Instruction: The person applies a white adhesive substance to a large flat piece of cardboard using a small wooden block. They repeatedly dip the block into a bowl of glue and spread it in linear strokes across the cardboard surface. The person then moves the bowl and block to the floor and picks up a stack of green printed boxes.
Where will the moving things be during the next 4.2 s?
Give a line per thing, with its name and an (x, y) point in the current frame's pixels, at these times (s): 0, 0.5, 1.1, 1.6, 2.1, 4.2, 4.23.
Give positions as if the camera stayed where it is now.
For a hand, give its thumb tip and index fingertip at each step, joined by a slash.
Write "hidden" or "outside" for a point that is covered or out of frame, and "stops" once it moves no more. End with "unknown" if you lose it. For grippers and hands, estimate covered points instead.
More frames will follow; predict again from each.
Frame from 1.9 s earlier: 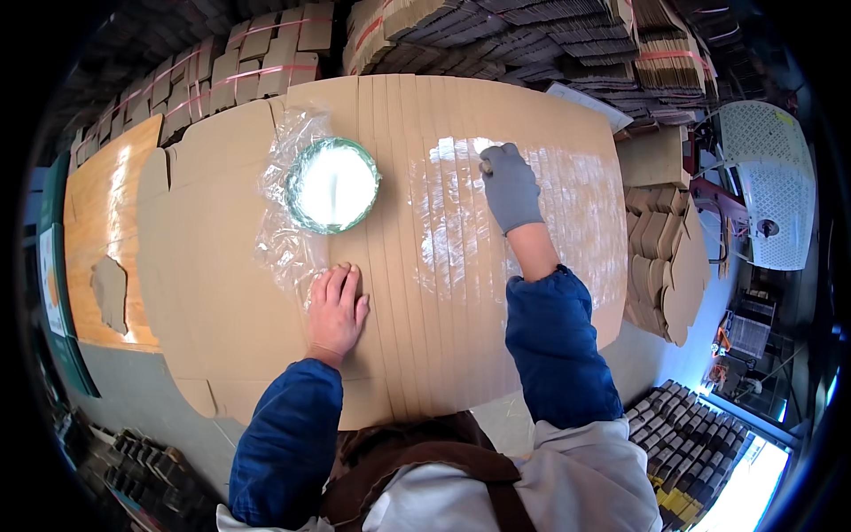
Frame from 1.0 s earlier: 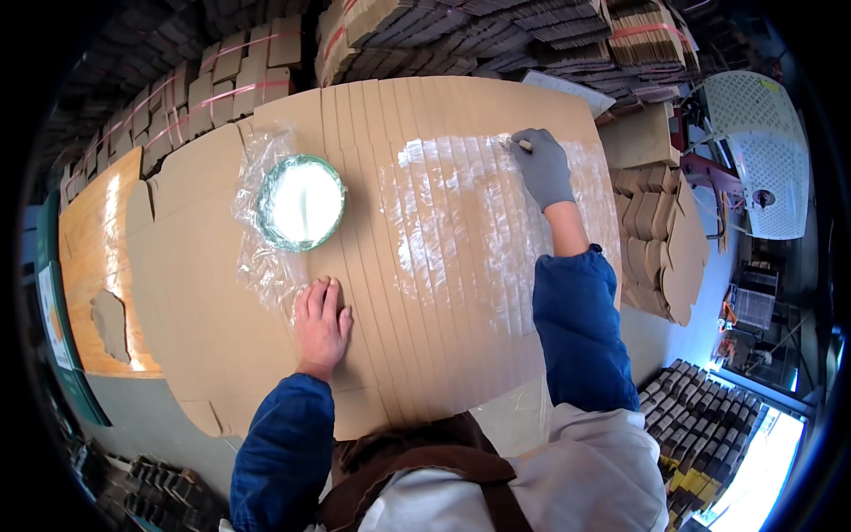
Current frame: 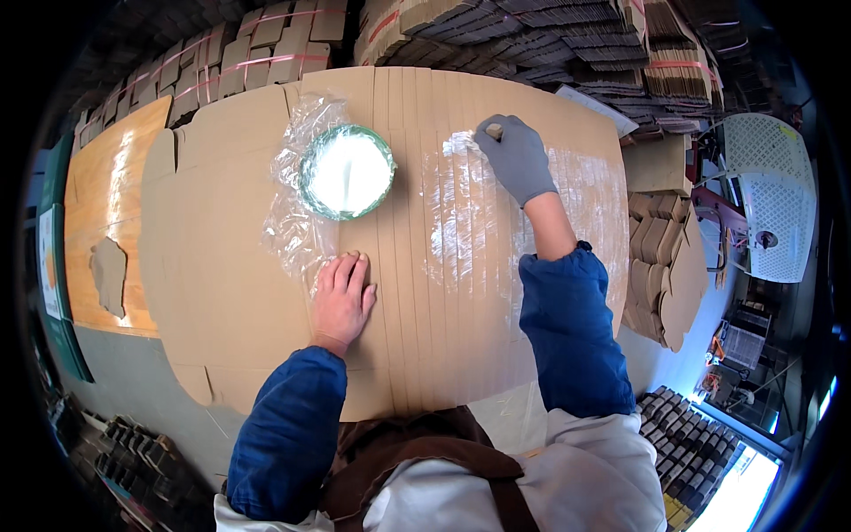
wooden-handled glue brush: (488, 133) (470, 132) (525, 176) (503, 203) (455, 167) (517, 272) (533, 265)
right hand: (477, 133)/(481, 134) (458, 129)/(466, 130) (517, 176)/(520, 176) (499, 208)/(503, 208) (458, 155)/(454, 160) (518, 275)/(521, 272) (524, 271)/(527, 269)

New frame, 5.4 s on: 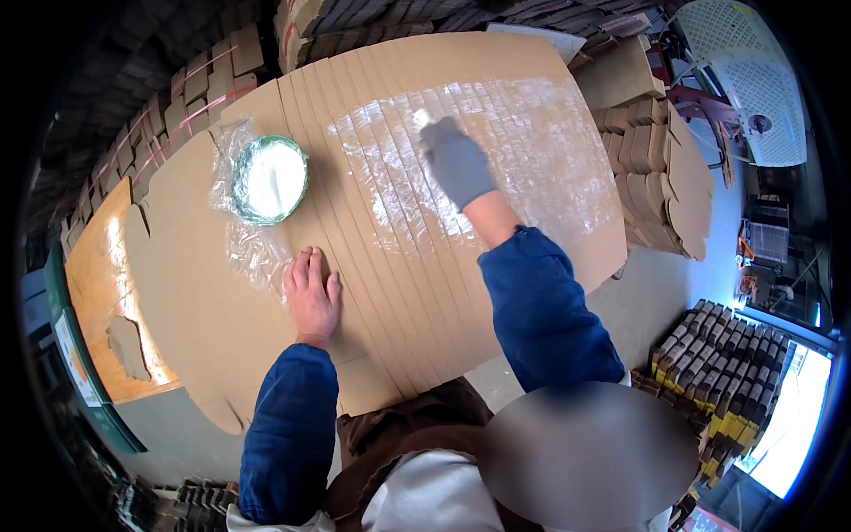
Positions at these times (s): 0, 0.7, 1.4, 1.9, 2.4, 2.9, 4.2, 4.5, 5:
wooden-handled glue brush: (428, 133) (455, 236) (452, 273) (391, 272) (461, 202) (478, 211) (522, 279) (326, 204) (290, 191)
right hand: (419, 153)/(420, 145) (461, 230)/(462, 225) (445, 297)/(443, 287) (420, 265)/(420, 256) (462, 199)/(461, 196) (472, 209)/(474, 207) (508, 293)/(504, 283) (352, 238)/(330, 225) (309, 206)/(290, 203)

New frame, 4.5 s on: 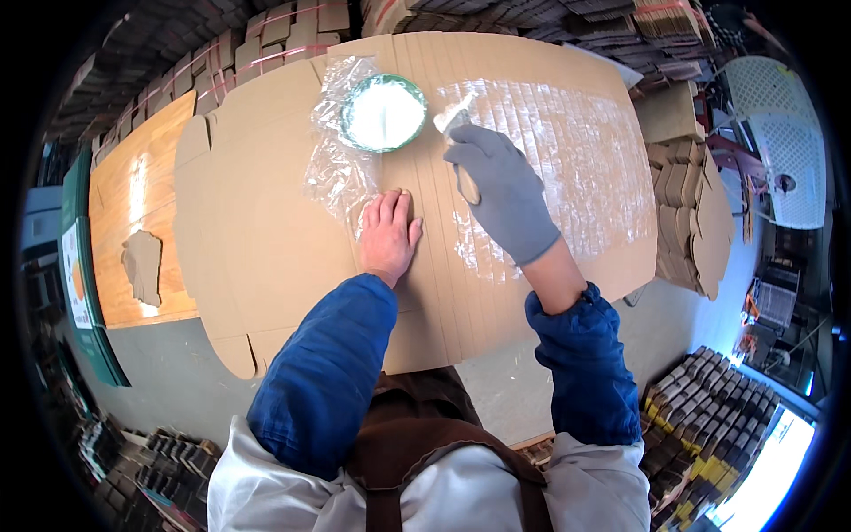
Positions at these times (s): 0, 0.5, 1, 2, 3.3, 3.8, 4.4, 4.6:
wooden-handled glue brush: (459, 140) (407, 126) (446, 109) (445, 96) (463, 216) (547, 288) (558, 283) (572, 281)
left hand: (417, 220)/(405, 191) (426, 220)/(413, 193) (426, 221)/(412, 193) (422, 221)/(409, 193) (408, 214)/(405, 189) (404, 211)/(400, 188) (398, 212)/(396, 188) (396, 211)/(394, 187)
right hand: (472, 177)/(460, 157) (423, 144)/(403, 138) (468, 114)/(460, 107) (481, 105)/(473, 98) (476, 232)/(472, 220) (533, 316)/(532, 306) (553, 303)/(553, 293) (554, 303)/(555, 291)

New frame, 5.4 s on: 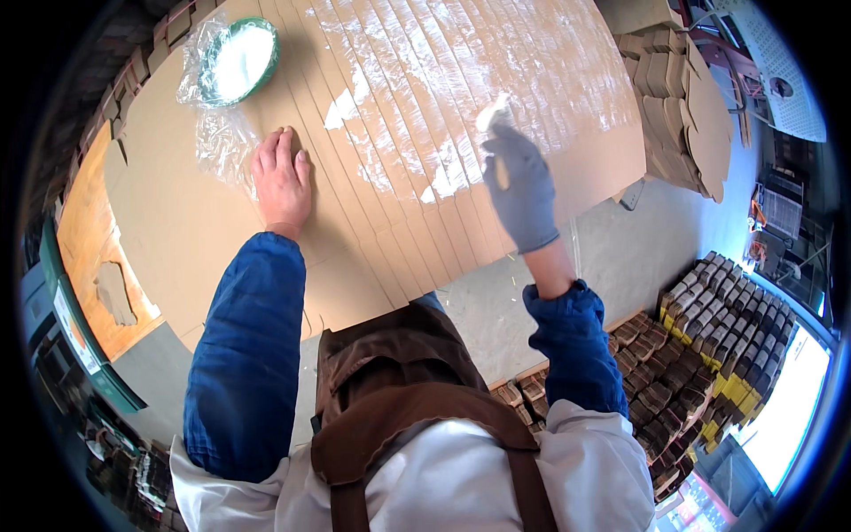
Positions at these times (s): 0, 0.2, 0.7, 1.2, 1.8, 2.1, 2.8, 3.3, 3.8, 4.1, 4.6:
wooden-handled glue brush: (496, 138) (494, 119) (469, 86) (467, 196) (440, 217) (405, 210) (369, 236) (362, 111) (381, 82) (328, 108) (299, 27)
right hand: (484, 164)/(481, 152) (475, 144)/(469, 131) (460, 108)/(455, 95) (480, 187)/(482, 179) (434, 229)/(436, 219) (401, 224)/(400, 218) (376, 235)/(373, 226) (355, 104)/(365, 108) (365, 80)/(371, 82) (329, 94)/(332, 94) (286, 17)/(301, 19)

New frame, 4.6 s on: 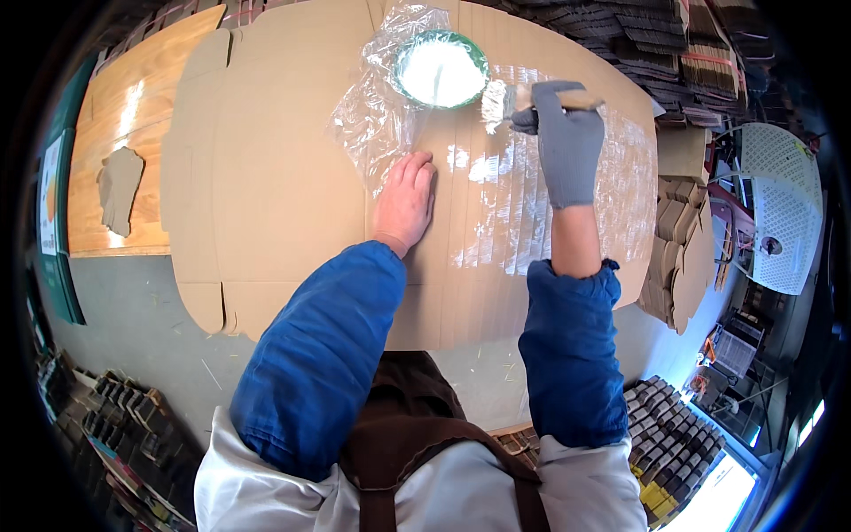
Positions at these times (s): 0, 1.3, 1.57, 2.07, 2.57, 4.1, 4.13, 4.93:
wooden-handled glue brush: (532, 101) (514, 184) (513, 197) (500, 179) (499, 147) (475, 225) (471, 228) (479, 267)
right hand: (535, 89)/(532, 93) (547, 170)/(540, 168) (516, 189)/(515, 187) (494, 169)/(495, 171) (497, 135)/(497, 141) (472, 216)/(476, 215) (471, 219)/(474, 218) (470, 272)/(472, 269)

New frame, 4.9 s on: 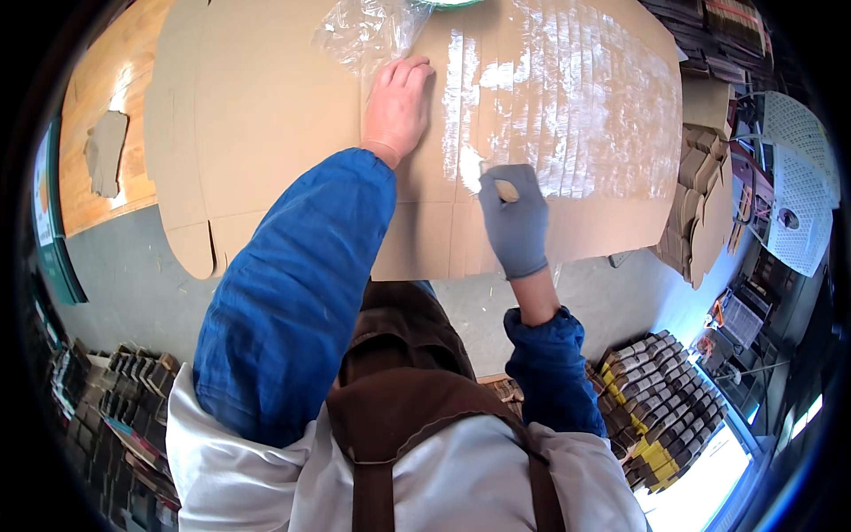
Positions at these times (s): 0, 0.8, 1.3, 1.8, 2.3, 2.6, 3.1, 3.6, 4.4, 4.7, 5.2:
wooden-handled glue brush: (492, 180) (479, 188) (479, 187) (490, 189) (500, 181) (491, 183) (510, 131) (546, 70) (554, 122) (555, 133) outside
right hand: (481, 185)/(483, 182) (479, 196)/(476, 185) (481, 184)/(484, 182) (481, 182)/(484, 185) (488, 179)/(490, 181) (483, 183)/(487, 183) (496, 128)/(500, 128) (540, 62)/(544, 66) (541, 125)/(542, 124) (546, 129)/(544, 123) (492, 4)/outside

